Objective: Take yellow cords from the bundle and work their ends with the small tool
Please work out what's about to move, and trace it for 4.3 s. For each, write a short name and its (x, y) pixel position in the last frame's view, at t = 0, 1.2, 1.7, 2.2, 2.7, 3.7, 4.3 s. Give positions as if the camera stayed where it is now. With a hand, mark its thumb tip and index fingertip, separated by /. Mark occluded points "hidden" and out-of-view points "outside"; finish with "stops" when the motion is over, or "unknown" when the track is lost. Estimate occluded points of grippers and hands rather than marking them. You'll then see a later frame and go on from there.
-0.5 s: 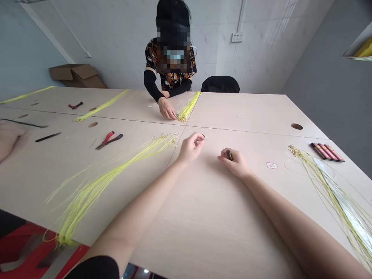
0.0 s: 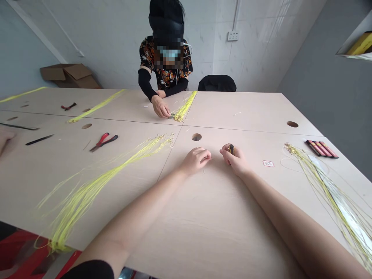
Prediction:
small black and yellow hand tool: (231, 149) (222, 157) (224, 155) stops
right hand: (220, 150)/(224, 153) (216, 161)/(215, 164) (216, 160)/(216, 162) (217, 158)/(216, 160) stops

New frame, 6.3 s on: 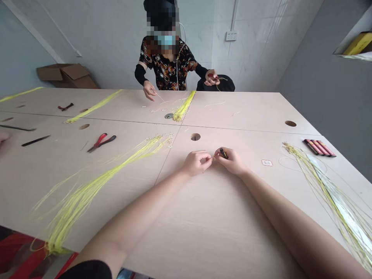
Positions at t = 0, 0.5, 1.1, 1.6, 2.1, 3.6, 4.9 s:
left hand: (210, 159)/(209, 165) (211, 158)/(208, 164) (210, 157)/(207, 162) (209, 154)/(207, 160) stops
right hand: (217, 157)/(216, 158) (218, 156)/(215, 156) (218, 158)/(215, 158) (216, 157)/(214, 157) (231, 140)/(226, 149) (224, 146)/(221, 163) (221, 148)/(220, 160)

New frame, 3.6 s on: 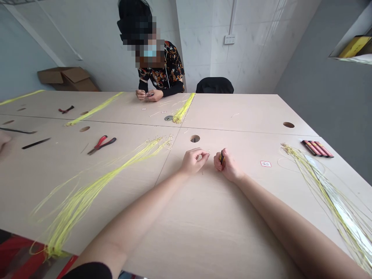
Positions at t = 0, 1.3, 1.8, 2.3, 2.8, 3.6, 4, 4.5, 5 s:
right hand: (223, 148)/(221, 165) (220, 150)/(219, 162) (219, 153)/(216, 162) stops

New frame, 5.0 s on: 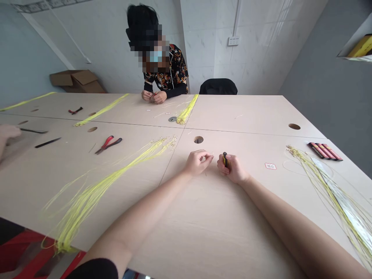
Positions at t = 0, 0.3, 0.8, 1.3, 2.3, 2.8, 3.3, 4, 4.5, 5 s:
right hand: (225, 156)/(224, 167) (224, 155)/(224, 166) (224, 156)/(225, 167) (223, 157)/(225, 167) (224, 158)/(226, 167) (224, 156)/(226, 166) (229, 150)/(229, 162) stops

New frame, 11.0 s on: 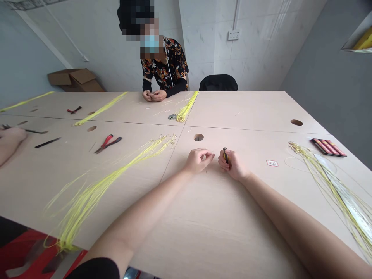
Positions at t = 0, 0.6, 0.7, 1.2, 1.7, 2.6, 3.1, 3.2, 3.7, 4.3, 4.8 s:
left hand: (213, 155)/(210, 161) (213, 155)/(210, 161) (213, 155)/(210, 161) (214, 155)/(210, 161) (214, 155)/(210, 161) (214, 150)/(213, 155) (217, 154)/(217, 158) stops
right hand: (224, 150)/(225, 161) (226, 151)/(225, 161) (226, 152)/(226, 161) (224, 153)/(226, 163) (224, 151)/(226, 162) (223, 149)/(224, 162) (225, 151)/(227, 163) (224, 150)/(227, 162) (220, 154)/(224, 166) stops

